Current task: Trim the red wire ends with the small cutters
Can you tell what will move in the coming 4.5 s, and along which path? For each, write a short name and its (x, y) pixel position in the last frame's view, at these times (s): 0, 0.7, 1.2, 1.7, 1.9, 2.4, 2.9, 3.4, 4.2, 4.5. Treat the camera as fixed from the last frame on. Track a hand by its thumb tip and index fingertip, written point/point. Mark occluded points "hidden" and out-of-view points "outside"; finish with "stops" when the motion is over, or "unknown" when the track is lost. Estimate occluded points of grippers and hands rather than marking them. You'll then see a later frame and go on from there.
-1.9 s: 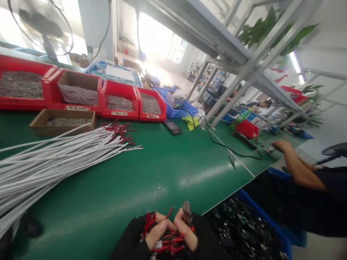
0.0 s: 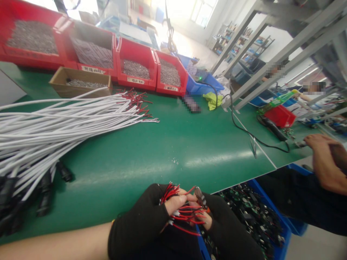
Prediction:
left hand: (192, 196)/(195, 209) (190, 197)/(192, 211) (193, 196)/(196, 210) (190, 195)/(194, 208) (187, 190)/(190, 207) (188, 195)/(185, 214) stops
right hand: (192, 207)/(189, 201) (195, 207)/(189, 197) (192, 206)/(182, 201) (194, 206)/(185, 198) (190, 202)/(182, 196) (190, 196)/(192, 211) (191, 200)/(197, 214) (193, 201)/(200, 214) (193, 201)/(197, 212) (192, 201)/(194, 214)

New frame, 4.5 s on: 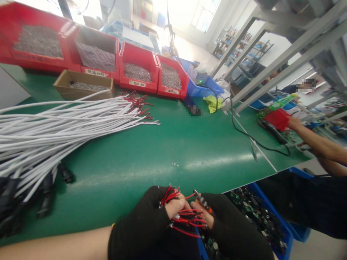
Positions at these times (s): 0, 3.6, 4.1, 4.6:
bundle of red and black wires: (178, 212) hidden (183, 218) (180, 214)
small orange-handled cutters: (202, 201) (205, 196) (218, 190) (213, 192)
right hand: (192, 204)/(194, 217) (187, 190)/(181, 187) (189, 192)/(190, 196) (195, 194)/(191, 201)

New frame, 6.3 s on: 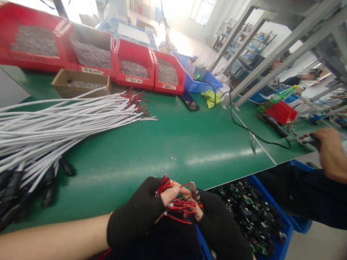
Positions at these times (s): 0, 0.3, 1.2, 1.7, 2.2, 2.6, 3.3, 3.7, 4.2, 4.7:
small orange-handled cutters: (196, 194) (196, 193) (196, 187) (199, 195) (197, 196) (197, 195) (196, 194) (196, 193) (194, 191) (204, 181)
left hand: (184, 189)/(186, 204) (184, 188)/(186, 205) (181, 186)/(183, 202) (179, 188)/(181, 205) (179, 190)/(180, 205) (178, 192)/(180, 204) (179, 193)/(181, 205) (177, 195)/(182, 206) (183, 187)/(182, 206) (182, 190)/(178, 206)
right hand: (189, 202)/(181, 191) (188, 200)/(180, 191) (188, 193)/(183, 201) (190, 197)/(189, 214) (190, 198)/(187, 201) (189, 198)/(184, 199) (188, 196)/(183, 207) (187, 195)/(181, 206) (186, 195)/(180, 211) (186, 182)/(185, 190)

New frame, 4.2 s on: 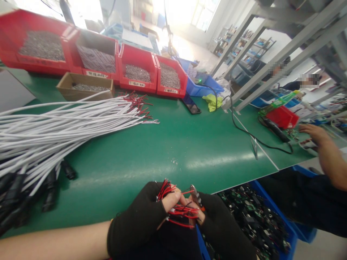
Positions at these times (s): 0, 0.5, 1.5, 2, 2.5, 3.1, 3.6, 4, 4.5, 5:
bundle of red and black wires: (175, 207) (177, 207) (176, 212) (176, 213) (178, 212) (177, 209) (179, 209) (177, 208) stops
small orange-handled cutters: (197, 196) (206, 187) (192, 193) (196, 185) (202, 178) (205, 179) (209, 179) (201, 193) (196, 198) (196, 198)
left hand: (185, 193)/(184, 213) (185, 195)/(181, 212) (180, 214)/(180, 200) (184, 205)/(187, 196) (187, 199)/(186, 203) (188, 193)/(189, 201) (190, 194)/(186, 212) (187, 193)/(189, 209) (187, 192)/(192, 206) (189, 193)/(194, 207)
right hand: (188, 201)/(182, 217) (189, 187)/(187, 195) (175, 196)/(172, 187) (177, 193)/(174, 198) (178, 188)/(181, 191) (180, 185)/(182, 191) (186, 185)/(185, 189) (188, 190)/(187, 208) (188, 203)/(186, 201) (189, 204)/(181, 200)

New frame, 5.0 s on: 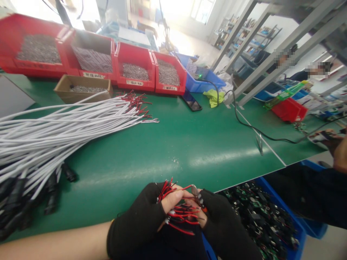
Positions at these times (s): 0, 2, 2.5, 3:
small orange-handled cutters: (198, 197) (197, 194) (197, 194) (210, 182)
left hand: (188, 194)/(195, 208) (186, 190)/(182, 211) (185, 191)/(183, 211) (190, 195)/(183, 215)
right hand: (190, 204)/(183, 200) (189, 198)/(184, 198) (189, 198)/(184, 200) (192, 182)/(189, 187)

